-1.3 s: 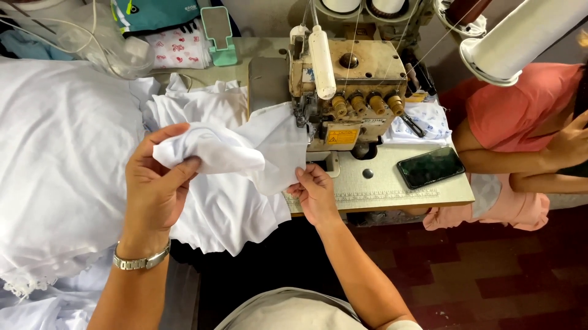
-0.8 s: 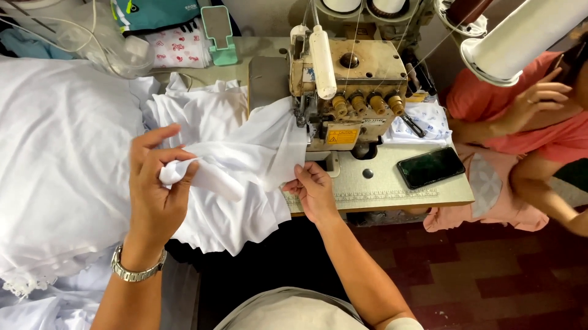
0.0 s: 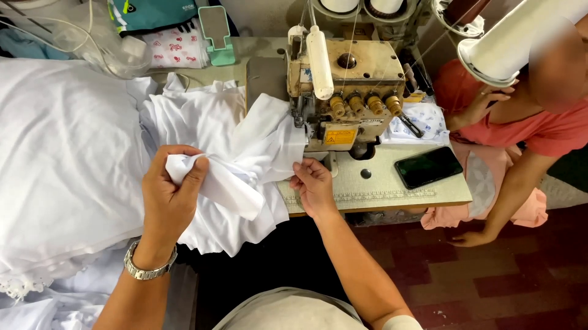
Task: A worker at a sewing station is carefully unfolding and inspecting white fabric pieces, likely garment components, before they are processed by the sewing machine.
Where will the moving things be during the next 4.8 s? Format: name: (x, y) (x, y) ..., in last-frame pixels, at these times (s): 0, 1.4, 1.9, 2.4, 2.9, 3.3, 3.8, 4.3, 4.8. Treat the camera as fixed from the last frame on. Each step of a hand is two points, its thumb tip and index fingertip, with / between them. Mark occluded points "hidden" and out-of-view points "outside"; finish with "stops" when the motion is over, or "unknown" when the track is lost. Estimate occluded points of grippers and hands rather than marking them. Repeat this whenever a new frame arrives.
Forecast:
white fabric piece: (243, 165) (249, 168) (248, 169) (240, 164) (223, 153) (219, 154) (228, 205) (291, 223) (300, 194)
left hand: (199, 156)/(196, 155) (189, 167)/(192, 167) (191, 170)/(193, 169) (192, 176)/(187, 170) (195, 188)/(179, 180) (193, 198)/(187, 190) (186, 254)/(201, 235) (293, 287)/(301, 277) (273, 260)/(276, 252)
right hand: (296, 164)/(297, 165) (303, 161)/(301, 160) (301, 160)/(300, 158) (280, 171)/(281, 149) (273, 151)/(270, 124) (274, 143)/(269, 118) (257, 170)/(261, 140) (310, 148)/(311, 153) (324, 140)/(327, 134)

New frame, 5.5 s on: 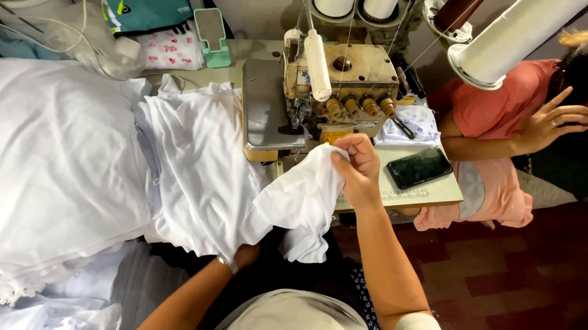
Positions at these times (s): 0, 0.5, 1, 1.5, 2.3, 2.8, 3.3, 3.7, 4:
white fabric piece: (301, 197) (285, 242) (198, 283) (199, 320) (195, 178) stops
white fabric piece: (64, 163) (64, 163) (64, 163) (64, 163) (64, 163) (64, 163) (64, 163) (38, 161) (36, 160)
left hand: (281, 281)/(281, 281) (279, 224)/(278, 234) (95, 326)/outside outside (226, 273)/(213, 249) unknown
right hand: (333, 155)/(338, 145) (291, 215)/(292, 212) (322, 248)/(337, 247) (356, 251)/(348, 247) (178, 189)/(170, 173) (155, 168)/(139, 146) (113, 189)/(124, 178) (112, 190)/(126, 185) (105, 178)/(124, 180)

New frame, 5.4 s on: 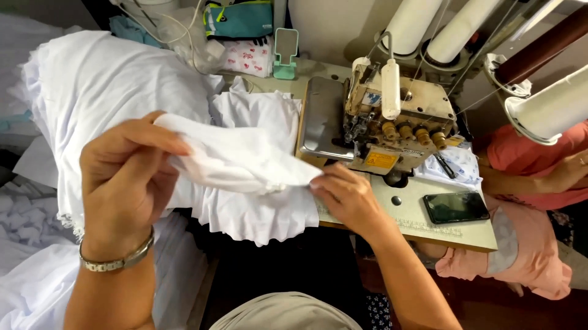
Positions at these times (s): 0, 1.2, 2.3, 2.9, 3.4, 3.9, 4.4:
white fabric piece: (230, 158) (297, 167) (309, 172) (314, 165) (314, 158) (312, 154) (299, 156)
left hand: (167, 148)/(175, 145) (322, 116)/(316, 120) (330, 121)/(334, 119) (338, 161)/(338, 141) (349, 156)/(343, 127) (326, 127)/(329, 119) (264, 138)/(263, 139)
right hand: (321, 184)/(316, 184) (314, 180)/(315, 175) (325, 179)/(330, 164) (349, 172)/(363, 149) (354, 164)/(384, 146) (340, 178)/(364, 160) (334, 180)/(346, 170)

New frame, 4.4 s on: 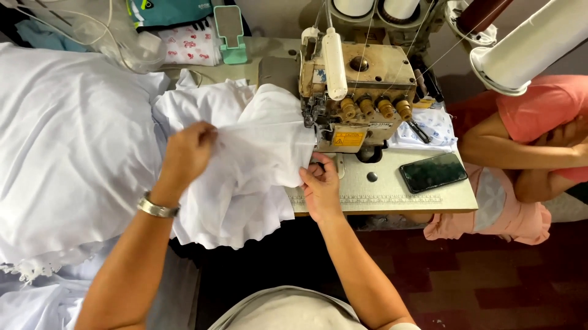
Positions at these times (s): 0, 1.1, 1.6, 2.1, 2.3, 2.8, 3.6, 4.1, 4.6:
white fabric piece: (262, 147) (203, 152) (221, 141) (225, 144) (228, 146) (232, 146) stops
left hand: (215, 135)/(215, 137) (109, 127)/(114, 98) (137, 145)/(137, 103) (136, 124)/(142, 118) (141, 127)/(153, 119) (148, 123)/(155, 116) (151, 115)/(150, 122) (155, 124)/(154, 116) (158, 127)/(152, 125)
right hand: (301, 169)/(312, 155) (301, 173)/(294, 171) (297, 175)/(293, 174) (297, 174)/(300, 181) (296, 174)/(296, 176) (299, 169)/(298, 172) (303, 162)/(303, 168) (302, 163)/(303, 166) (305, 164)/(306, 163)

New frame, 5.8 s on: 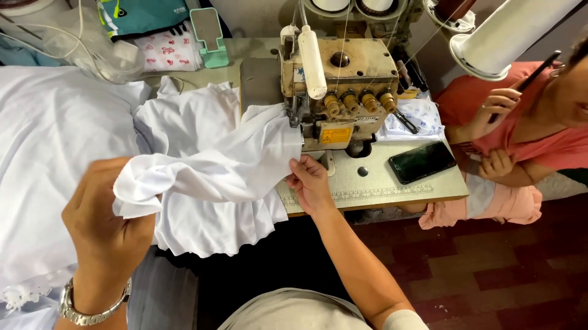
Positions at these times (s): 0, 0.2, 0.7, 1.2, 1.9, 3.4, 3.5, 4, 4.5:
white fabric piece: (225, 167) (225, 167) (221, 163) (219, 158) (222, 154) (226, 161) (225, 161) (221, 159) (207, 152)
left hand: (146, 178)/(137, 174) (142, 183)/(130, 177) (149, 157)/(159, 153) (143, 158)/(154, 150) (146, 160)/(158, 150) (158, 170)/(167, 159) (159, 171)/(168, 160) (159, 175)/(171, 163) (158, 180)/(158, 164)
right hand: (293, 162)/(291, 165) (294, 160)/(295, 168) (294, 164)/(296, 170) (294, 165)/(295, 171) (294, 169)/(295, 173) (299, 160)/(299, 159) (299, 158)/(299, 158) (289, 164)/(293, 159) (252, 167)/(254, 136)

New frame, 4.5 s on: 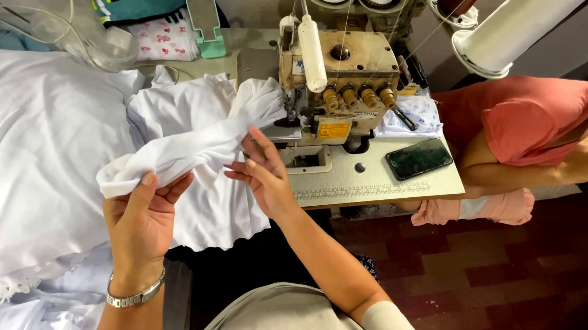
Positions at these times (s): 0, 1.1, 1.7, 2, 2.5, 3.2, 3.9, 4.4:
white fabric piece: (202, 147) (228, 213) (296, 201) (299, 202) (278, 211) (233, 225) (221, 284) (173, 177)
left hand: (151, 174)/(151, 158) (203, 273)/(201, 253) (298, 260)/(303, 241) (291, 239)/(286, 199) (240, 211)/(229, 220) (111, 258)/(120, 253) outside (100, 88)/(65, 54)
right hand: (249, 162)/(252, 131) (257, 159)/(257, 137) (310, 129)/(306, 124) (314, 145)/(321, 131) (307, 241)/(310, 228) (331, 212)/(319, 212) (330, 244)/(322, 245) (159, 117)/(149, 66)

